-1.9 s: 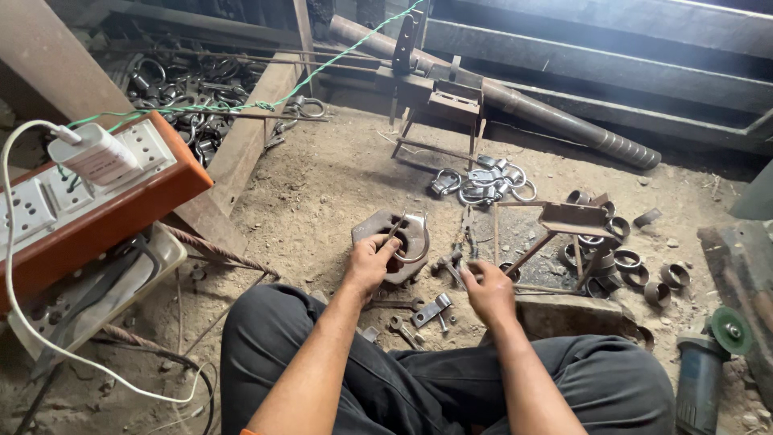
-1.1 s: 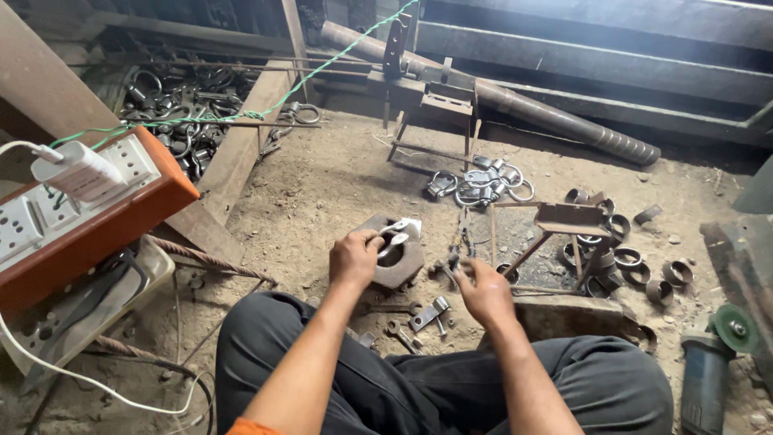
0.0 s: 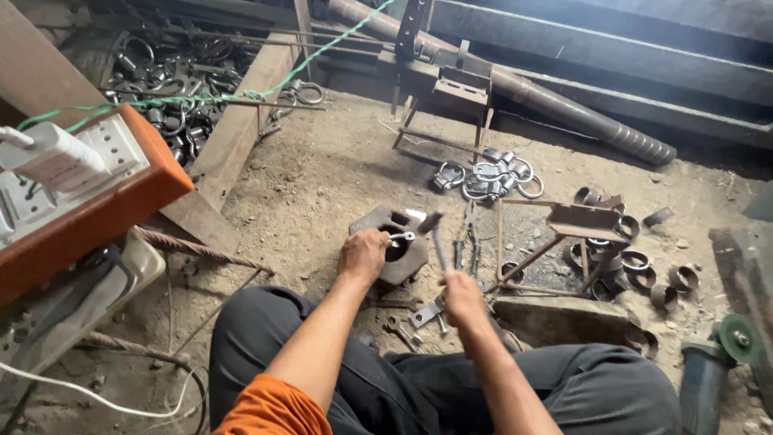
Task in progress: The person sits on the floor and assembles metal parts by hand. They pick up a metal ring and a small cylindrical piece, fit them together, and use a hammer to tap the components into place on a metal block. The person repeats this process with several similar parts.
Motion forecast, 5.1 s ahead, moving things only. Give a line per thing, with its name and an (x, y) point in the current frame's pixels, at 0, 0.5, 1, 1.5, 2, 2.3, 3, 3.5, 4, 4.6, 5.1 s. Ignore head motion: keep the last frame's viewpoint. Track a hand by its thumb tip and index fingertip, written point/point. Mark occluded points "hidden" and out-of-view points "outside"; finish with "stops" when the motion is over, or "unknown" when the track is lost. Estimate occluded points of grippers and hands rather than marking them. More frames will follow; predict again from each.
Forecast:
U-shaped metal shackle ring: (396, 238) (399, 249) (395, 244) (396, 239) (398, 242) (395, 238) (418, 251) (418, 258) (415, 260) (410, 277) (409, 301)
small metal-handled hammer: (441, 256) (470, 260) (481, 262) (474, 253) (460, 261) (487, 256) (468, 287) (462, 286) (469, 310) stops
cylindrical metal piece with flat tab: (428, 313) (428, 313) (428, 313) (428, 313) (428, 313) (428, 313) (428, 313) (428, 313) (434, 318) (462, 289) (450, 294)
left hand: (387, 241)/(386, 248) (388, 251)/(389, 251) (383, 237)/(386, 243) (388, 242)/(387, 247) (389, 244)/(388, 251) (384, 230)/(383, 230) (397, 248)/(407, 249) (421, 243)/(424, 241) (410, 233)/(427, 238) (400, 238)/(405, 238) (420, 288)/(429, 280)
right hand: (449, 270)/(439, 283) (474, 260)/(466, 269) (475, 268)/(467, 276) (476, 254)/(461, 267) (460, 264)/(448, 284) (480, 270)/(478, 277) (453, 268)/(450, 257) (450, 277)/(448, 269) (449, 308)/(445, 303) (468, 296)/(472, 279) (454, 292)/(457, 275)

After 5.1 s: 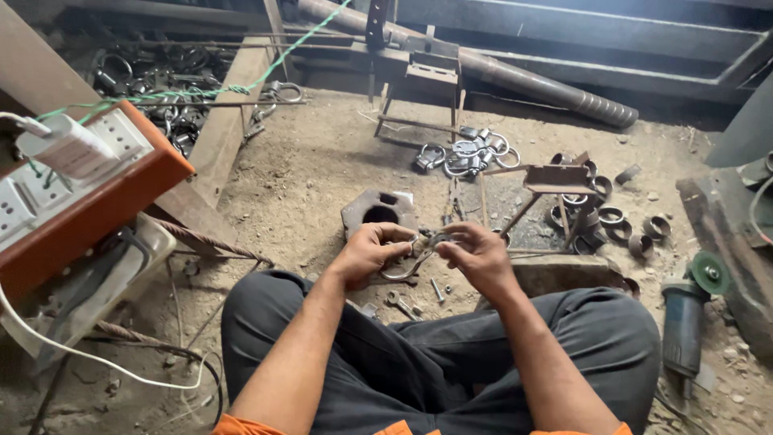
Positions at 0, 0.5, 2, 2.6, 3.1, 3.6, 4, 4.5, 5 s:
U-shaped metal shackle ring: (401, 260) (395, 275) (401, 248) (403, 243) (403, 242) (404, 228) (385, 225) (397, 218) (391, 223)
cylindrical metal piece with flat tab: (437, 243) (420, 272) (435, 258) (431, 256) (431, 256) (431, 245) (411, 248) (412, 251) (408, 254)
left hand: (410, 246)/(417, 238) (411, 268)/(415, 263) (403, 229)/(409, 219) (402, 222)/(408, 220) (402, 221)/(408, 219) (383, 208)/(393, 206) (372, 209)/(397, 209) (382, 196)/(402, 198) (393, 202)/(385, 219)
right hand: (442, 244)/(442, 229) (426, 278)/(418, 273) (425, 274)/(434, 242) (421, 273)/(428, 235) (420, 270)/(428, 238) (420, 260)/(432, 229) (399, 262)/(416, 232) (416, 250)/(418, 238) (404, 257)/(408, 240)

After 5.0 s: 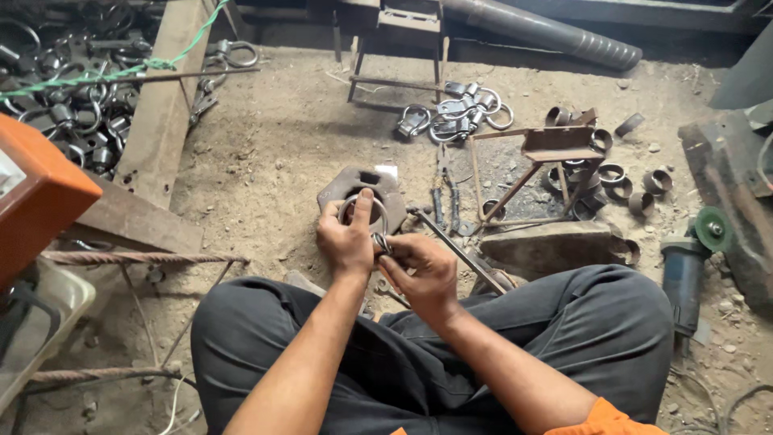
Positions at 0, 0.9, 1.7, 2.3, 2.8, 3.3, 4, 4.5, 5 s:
U-shaped metal shackle ring: (365, 217) (357, 209) (364, 214) (365, 214) (375, 213) (392, 214) (430, 193) (442, 187) (420, 198)
cylindrical metal piece with flat tab: (385, 251) (382, 255) (382, 261) (381, 260) (368, 306) (368, 306) (386, 301) (388, 302) (414, 269)
silver bolt: hidden hidden (400, 244) (400, 242) (407, 237) (431, 221) (479, 204) (494, 212) (470, 231)
left hand: (365, 194)/(357, 212) (350, 185)/(354, 199) (364, 193)/(359, 200) (363, 193)/(356, 200) (367, 191)/(370, 202) (399, 207)/(385, 204) (378, 296)/(373, 299) (376, 297)/(371, 299) (410, 253)/(423, 245)
right hand: (381, 258)/(384, 239) (430, 268)/(429, 265) (418, 248)/(413, 241) (419, 248)/(412, 238) (419, 234)/(420, 222) (426, 224)/(438, 208) (467, 205)/(485, 191) (486, 209)/(500, 197) (462, 231)/(476, 221)

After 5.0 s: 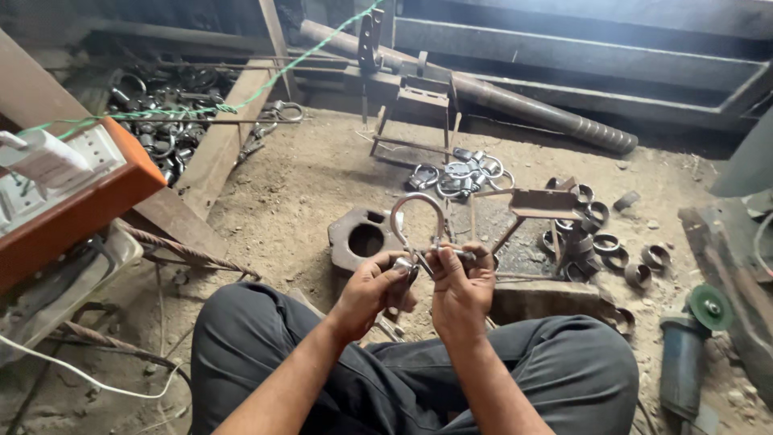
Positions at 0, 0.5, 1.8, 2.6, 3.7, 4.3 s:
U-shaped metal shackle ring: (417, 221) (403, 222) (373, 230) (411, 244) (374, 234) (373, 232)
cylindrical metal piece with flat tab: (402, 278) (384, 277) (360, 271) (388, 266) (370, 283) (371, 279)
silver bolt: (457, 253) (428, 259) (385, 277) (420, 288) (393, 272) (389, 270)
left hand: (402, 266)/(415, 262) (392, 263)/(399, 256) (346, 244)/(365, 246) (400, 274)/(377, 222) (354, 240)/(370, 240) (363, 240)/(376, 244)
right hand: (452, 253)/(465, 246) (426, 260)/(437, 255) (382, 280)/(387, 271) (425, 251)/(413, 265) (402, 277)/(402, 265) (393, 272)/(402, 269)

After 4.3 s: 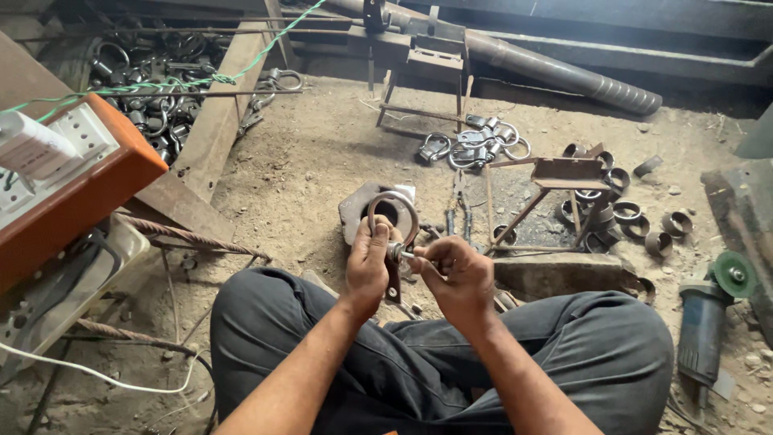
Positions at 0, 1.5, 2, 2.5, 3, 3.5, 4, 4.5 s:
cylindrical metal piece with flat tab: (393, 266) (418, 257) (420, 263) (420, 260) (428, 255) (396, 273) (387, 280) (388, 275)
silver bolt: (411, 256) (418, 247) (419, 249) (418, 248) (423, 244) (397, 259) (392, 255) (393, 251)
small hex nut: (415, 308) (415, 308) (415, 308) (415, 308) (415, 308) (415, 308) (415, 308) (413, 292)
left hand: (381, 225)/(395, 229) (403, 237)/(407, 233) (414, 243)/(411, 238) (411, 243)/(412, 228) (404, 237)/(412, 231) (387, 222)/(385, 227) (373, 218)/(373, 222) (374, 213)/(377, 218)
right hand: (415, 258)/(425, 254) (414, 269)/(416, 243) (415, 269)/(415, 243) (415, 268)/(415, 243) (425, 262)/(423, 242) (405, 271)/(390, 276) (458, 283)/(457, 281) (439, 276)/(450, 273)

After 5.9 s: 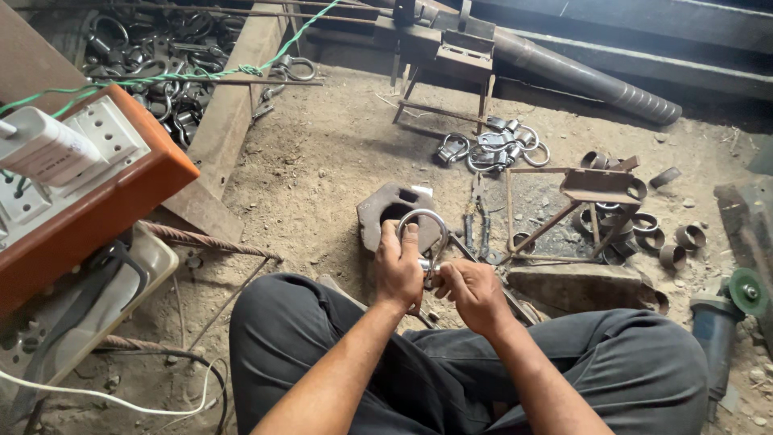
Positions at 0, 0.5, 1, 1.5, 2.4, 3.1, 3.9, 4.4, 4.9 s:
U-shaped metal shackle ring: (422, 233) (420, 234) (410, 227) (406, 227) (395, 237) (412, 246) (398, 243) stops
cylindrical metal piece with flat tab: (422, 277) (421, 278) (411, 281) (410, 276) (395, 289) (396, 300) (396, 281) stops
silver bolt: (425, 267) (425, 268) (416, 259) (415, 260) (402, 268) (403, 285) (403, 280) stops
small hex nut: (436, 272) (434, 273) (426, 262) (424, 261) (411, 270) (408, 285) (415, 279) stops
small open-ended wrench: (425, 320) (425, 320) (425, 320) (417, 311) (431, 303) (436, 297) (433, 291) (433, 299) (419, 309)
left hand: (410, 224)/(411, 233) (409, 224)/(409, 232) (399, 215)/(404, 223) (395, 216)/(400, 221) (387, 226)/(393, 228) (394, 224)/(400, 251) (360, 215)/(376, 251) (369, 221)/(378, 243) (358, 227)/(375, 263)
right hand: (439, 262)/(433, 278) (438, 274)/(441, 277) (427, 303)/(433, 293) (426, 314)/(430, 313) (435, 276)/(435, 274) (436, 291)/(433, 289) (419, 289)/(415, 287) (424, 293)/(427, 288) (423, 282)/(406, 316)

